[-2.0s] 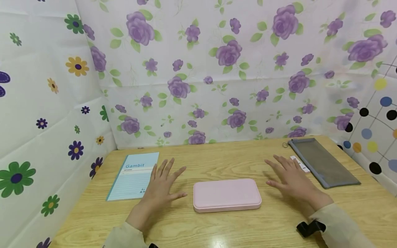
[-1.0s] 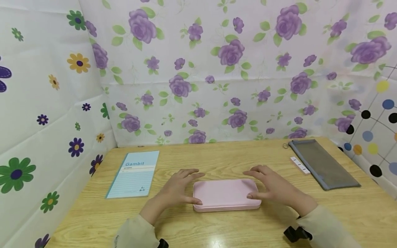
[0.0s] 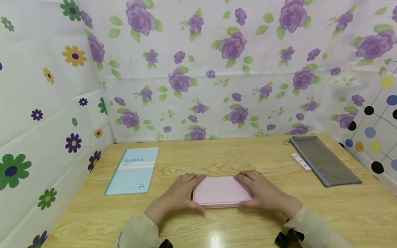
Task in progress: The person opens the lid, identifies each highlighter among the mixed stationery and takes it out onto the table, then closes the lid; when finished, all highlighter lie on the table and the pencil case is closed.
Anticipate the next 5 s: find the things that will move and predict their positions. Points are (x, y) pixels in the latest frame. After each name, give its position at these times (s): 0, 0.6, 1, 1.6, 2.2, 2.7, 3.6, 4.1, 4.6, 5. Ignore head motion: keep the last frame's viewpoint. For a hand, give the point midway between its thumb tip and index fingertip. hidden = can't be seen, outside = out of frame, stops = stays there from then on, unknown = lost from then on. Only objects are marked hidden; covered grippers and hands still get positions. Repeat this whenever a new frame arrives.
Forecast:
pink pencil case: (223, 192) (222, 192) (223, 191) (223, 192) (225, 192) (226, 191) (226, 186) (226, 181) stops
left hand: (203, 191) (204, 190) (204, 191) (204, 190) (204, 190) (203, 189) (196, 175) (197, 176) (202, 184) (203, 186)
right hand: (232, 188) (231, 188) (231, 188) (231, 188) (233, 186) (234, 183) (241, 162) (239, 155) (237, 159) (236, 161)

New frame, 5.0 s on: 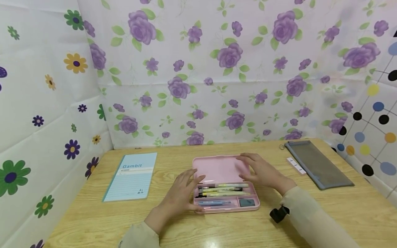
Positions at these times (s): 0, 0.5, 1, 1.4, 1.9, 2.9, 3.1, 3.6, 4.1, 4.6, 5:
pale yellow highlighter: hidden hidden hidden hidden hidden hidden hidden (224, 192) (228, 188) (241, 179) (255, 174)

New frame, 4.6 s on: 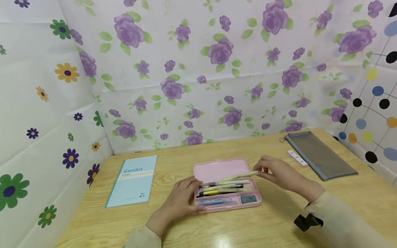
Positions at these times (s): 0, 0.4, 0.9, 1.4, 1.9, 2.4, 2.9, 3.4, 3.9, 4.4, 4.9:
pale yellow highlighter: (239, 176) (254, 170) (269, 167) (275, 170) stops
right hand: (251, 172) (265, 167) (280, 165) (285, 168) (284, 171) (283, 171) (283, 164) (275, 157) (260, 164) (248, 179) (244, 186)

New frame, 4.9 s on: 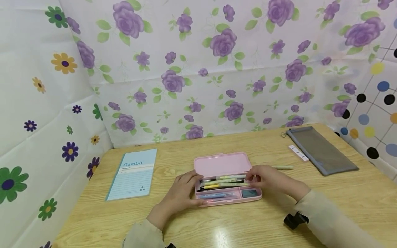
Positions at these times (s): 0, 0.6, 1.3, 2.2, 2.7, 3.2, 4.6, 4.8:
pale yellow highlighter: (234, 184) (234, 185) (234, 185) (239, 176) (250, 172) (265, 168) (273, 172) (273, 173)
right hand: (244, 181) (243, 183) (243, 182) (252, 174) (260, 170) (270, 168) (278, 172) (278, 172)

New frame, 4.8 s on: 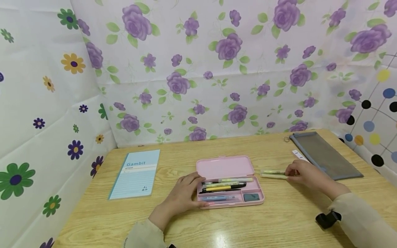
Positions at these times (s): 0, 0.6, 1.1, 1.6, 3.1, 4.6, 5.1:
pale yellow highlighter: (277, 176) (280, 195) stops
pale yellow highlighter: (221, 184) (221, 184) (221, 184) (221, 184) (221, 184) (223, 184) (230, 180)
right hand: (281, 177) (279, 170) (272, 163) (261, 171) (243, 178) (235, 180) (241, 175)

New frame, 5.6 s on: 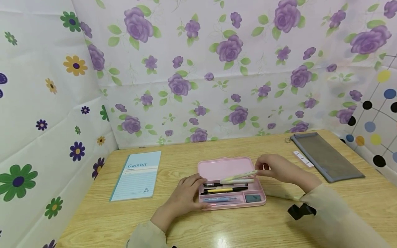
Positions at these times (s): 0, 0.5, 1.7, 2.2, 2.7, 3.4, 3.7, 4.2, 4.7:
pale yellow highlighter: (239, 176) (254, 171) (280, 176) stops
right hand: (252, 172) (266, 168) (292, 175) (293, 177) (292, 177) (293, 176) (290, 171) (275, 167) (256, 170)

